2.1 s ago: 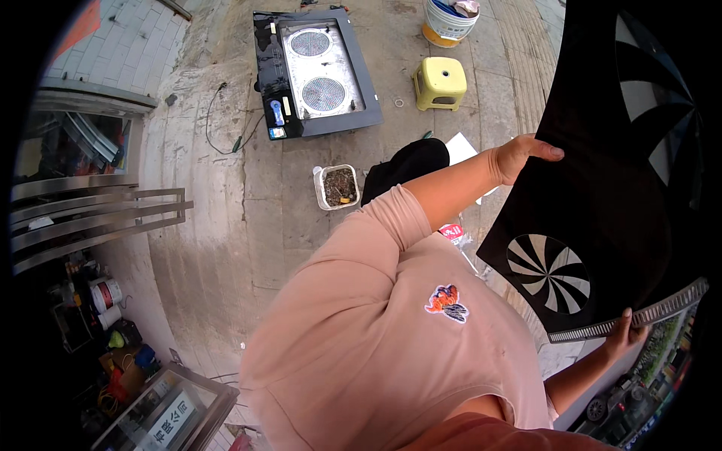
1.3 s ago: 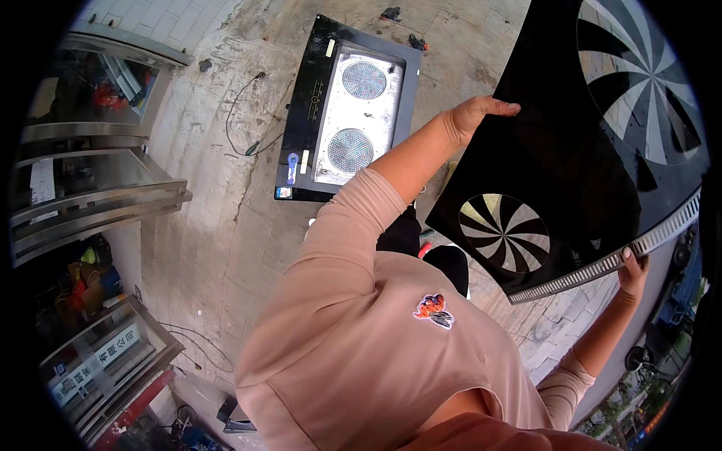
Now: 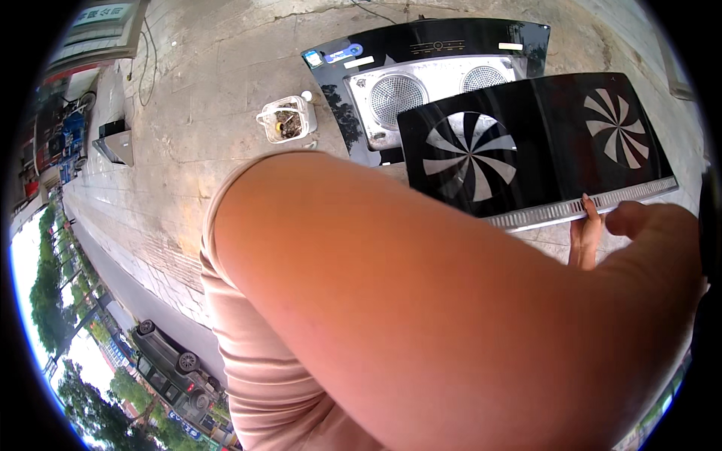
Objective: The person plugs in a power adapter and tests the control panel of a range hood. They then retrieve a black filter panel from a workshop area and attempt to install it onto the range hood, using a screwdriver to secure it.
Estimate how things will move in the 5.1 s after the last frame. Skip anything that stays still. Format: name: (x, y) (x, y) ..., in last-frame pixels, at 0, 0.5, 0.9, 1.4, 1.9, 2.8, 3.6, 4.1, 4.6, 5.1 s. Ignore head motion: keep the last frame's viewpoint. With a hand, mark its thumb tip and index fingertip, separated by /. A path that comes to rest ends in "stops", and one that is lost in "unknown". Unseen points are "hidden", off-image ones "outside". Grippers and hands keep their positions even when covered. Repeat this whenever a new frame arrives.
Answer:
black glass filter panel with fan patterns: (541, 144) (457, 128) (409, 105) (398, 93) (404, 103) (418, 81) (422, 87) (422, 85) (422, 79) (414, 78)
left hand: (535, 291)/(557, 270) (335, 143)/(348, 147) (337, 113)/(342, 114) (329, 95)/(345, 94) (334, 104)/(349, 106) (335, 90)/(346, 90) (339, 97)/(351, 97) (336, 102)/(346, 100) (372, 92)/(365, 83) (356, 93)/(352, 90)
right hand: (586, 201)/(591, 191) (519, 156)/(521, 150) (487, 100)/(484, 100) (476, 80)/(472, 78) (485, 96)/(476, 91) (470, 73)/(463, 73) (475, 79)/(467, 78) (478, 80)/(471, 78) (476, 76)/(471, 77) (466, 78)/(463, 75)

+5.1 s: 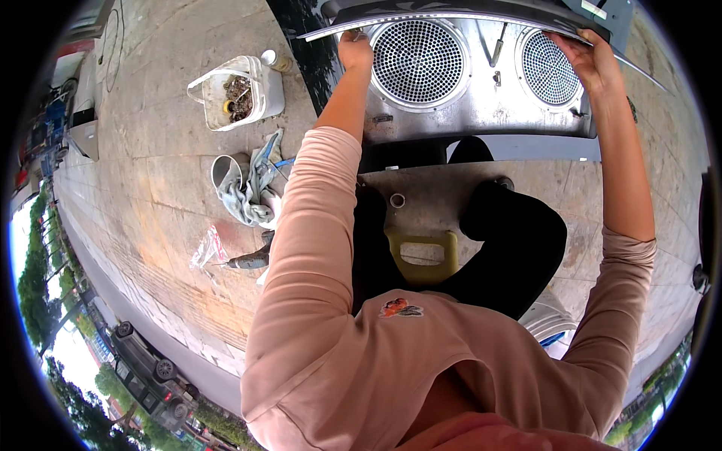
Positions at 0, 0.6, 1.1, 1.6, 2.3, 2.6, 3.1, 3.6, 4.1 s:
black glass filter panel with fan patterns: (479, 11) (553, 87) (538, 150) (532, 148) (526, 97) (523, 97) (510, 93) (508, 94) (497, 81)
left hand: (363, 35)/(358, 31) (334, 44)/(354, 39) (367, 111)/(377, 112) (377, 116)/(386, 120) (374, 81)/(383, 84) (387, 75)/(393, 84) (367, 21)/(367, 12) (370, 16)/(367, 13) (269, 125)/(264, 116)
right hand: (579, 30)/(568, 27) (636, 125)/(628, 120) (605, 198)/(599, 188) (595, 181)/(589, 174) (584, 123)/(581, 121) (583, 123)/(579, 122) (577, 120)/(574, 121) (579, 120)/(575, 121) (585, 108)/(576, 103)

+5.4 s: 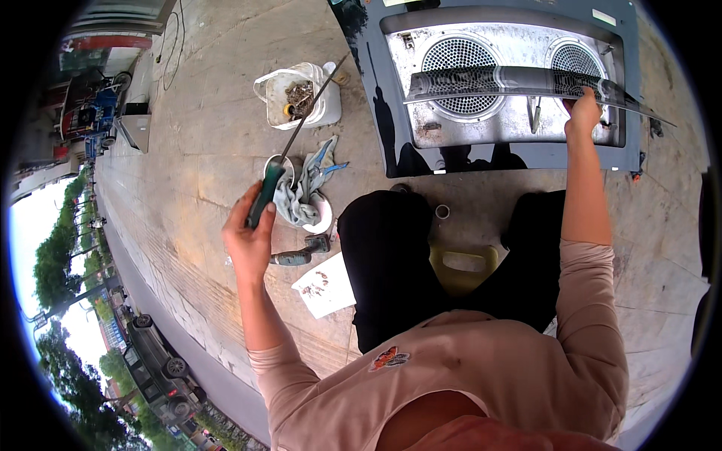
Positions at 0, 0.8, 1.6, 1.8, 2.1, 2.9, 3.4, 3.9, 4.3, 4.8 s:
green-handled screwdriver: (287, 150) (400, 64) (407, 63) (406, 61) (406, 58) (441, 26) (421, 29) (424, 28) (414, 31) (417, 29)
left hand: (272, 203)/(261, 182) (371, 81)/(365, 63) (372, 77)/(366, 62) (371, 75)/(365, 60) (371, 71)/(363, 56) (403, 10)/outside (382, 23)/(371, 10) (398, 13)/outside (391, 18)/(390, 4) (409, 17)/outside
right hand: (585, 85)/(582, 85) (575, 77)/(577, 87) (573, 78)/(578, 85) (572, 77)/(575, 86) (573, 78)/(575, 85) (572, 77)/(573, 85) (572, 76)/(575, 86) (575, 80)/(576, 86) (575, 76)/(575, 84) (581, 79)/(582, 87)

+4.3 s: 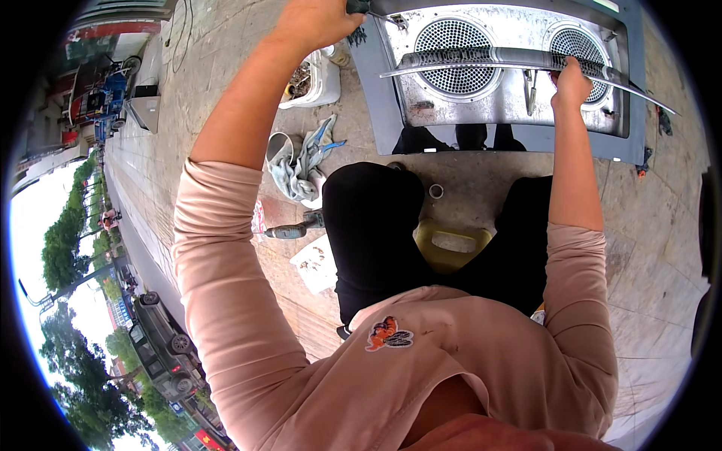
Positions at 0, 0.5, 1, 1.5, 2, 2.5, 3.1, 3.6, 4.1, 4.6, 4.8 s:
left hand: (355, 0)/outside outside outside (357, 2)/outside (368, 4)/outside (365, 4)/outside (367, 4)/(352, 1) (362, 4)/outside (364, 3)/outside (384, 12)/(375, 5) (386, 7)/outside

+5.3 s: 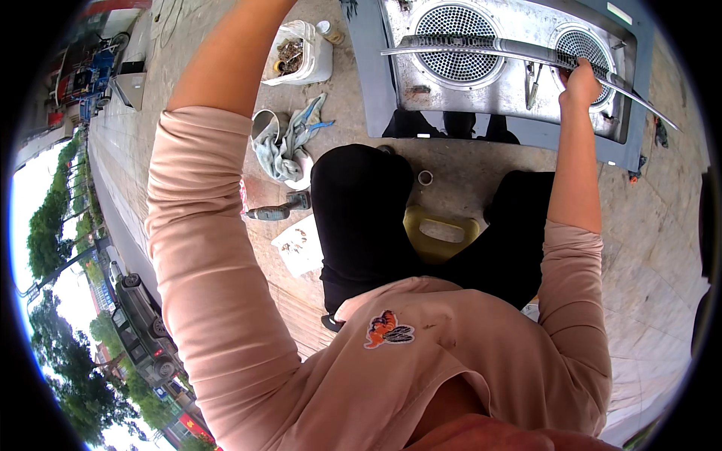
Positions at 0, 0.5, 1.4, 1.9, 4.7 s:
black glass filter panel with fan patterns: (527, 51) (525, 51) (526, 52) (525, 52) (511, 53)
right hand: (578, 57)/(577, 63) (577, 56)/(576, 61) (579, 59)/(578, 62) (578, 58)/(577, 61) (593, 70)/(585, 66)

